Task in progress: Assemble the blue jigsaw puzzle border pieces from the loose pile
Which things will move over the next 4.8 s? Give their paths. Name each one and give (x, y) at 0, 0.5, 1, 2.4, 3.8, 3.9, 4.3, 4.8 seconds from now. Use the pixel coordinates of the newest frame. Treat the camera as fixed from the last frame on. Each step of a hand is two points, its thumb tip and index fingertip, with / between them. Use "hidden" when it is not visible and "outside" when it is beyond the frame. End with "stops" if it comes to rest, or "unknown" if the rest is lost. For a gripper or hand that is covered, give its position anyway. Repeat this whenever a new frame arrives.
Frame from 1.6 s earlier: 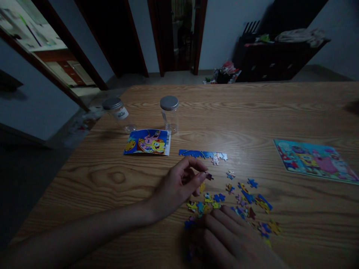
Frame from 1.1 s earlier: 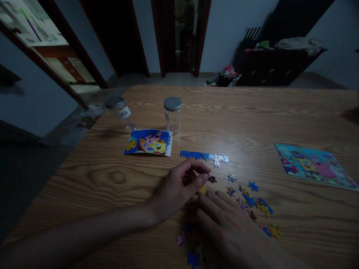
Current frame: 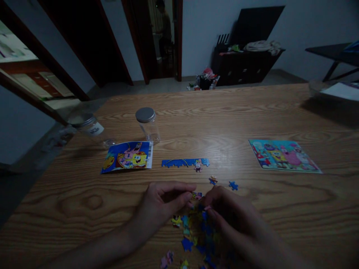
pink and yellow puzzle piece: (196, 197) (201, 206) (200, 205) (200, 208) (187, 213) (187, 212) (185, 193) (182, 193)
pink and blue puzzle piece: (206, 208) (202, 213) (203, 210) (204, 206) (205, 208) (205, 208) (214, 193) hidden
left hand: (192, 196)/(196, 189) (196, 207)/(203, 201) (195, 207)/(201, 202) (198, 212)/(205, 197) (202, 225)/(187, 209) (202, 225)/(186, 210) (187, 193)/(181, 192) (188, 195)/(189, 196)
right hand: (209, 208)/(204, 213) (206, 219)/(200, 184) (208, 210)/(203, 186) (205, 212)/(202, 193) (208, 205)/(205, 199) (209, 205)/(206, 199) (220, 189)/(215, 188) (218, 206)/(214, 210)

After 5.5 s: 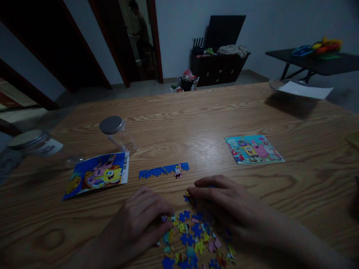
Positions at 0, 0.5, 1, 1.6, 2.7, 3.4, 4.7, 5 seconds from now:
left hand: (169, 217)/(173, 215) (164, 207)/(171, 207) (162, 207)/(171, 209) (170, 227)/(182, 211) (181, 264)/(184, 219) (182, 261)/(183, 219) (176, 259)/(183, 221) (176, 255)/(182, 223)
right hand: (211, 209)/(189, 193) (224, 199)/(208, 199) (218, 192)/(210, 192) (205, 214)/(198, 213) (202, 222)/(191, 215) (203, 215)/(197, 217) (221, 197)/(217, 200) (210, 219)/(207, 216)

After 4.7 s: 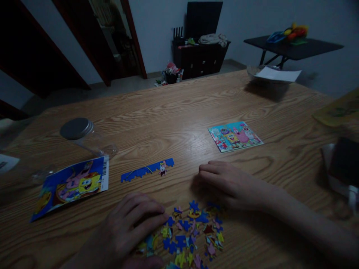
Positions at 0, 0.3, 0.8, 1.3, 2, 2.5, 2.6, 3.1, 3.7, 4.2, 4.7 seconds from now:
left hand: (164, 258)/(169, 218) (164, 254)/(168, 220) (165, 249)/(168, 221) (164, 247)/(167, 222) (161, 239)/(165, 223) (157, 227)/(162, 224) (158, 228)/(163, 226) (157, 226)/(162, 225) (156, 224)/(161, 224) (154, 222)/(163, 222) (155, 221)/(163, 221)
right hand: (206, 187)/(203, 191) (196, 211)/(194, 209) (189, 227)/(189, 227) (199, 198)/(201, 204) (203, 186)/(209, 193) (201, 182)/(213, 194) (201, 182)/(213, 195) (201, 181)/(212, 194) (201, 182)/(210, 195) (201, 181)/(213, 193) (201, 180)/(212, 192)

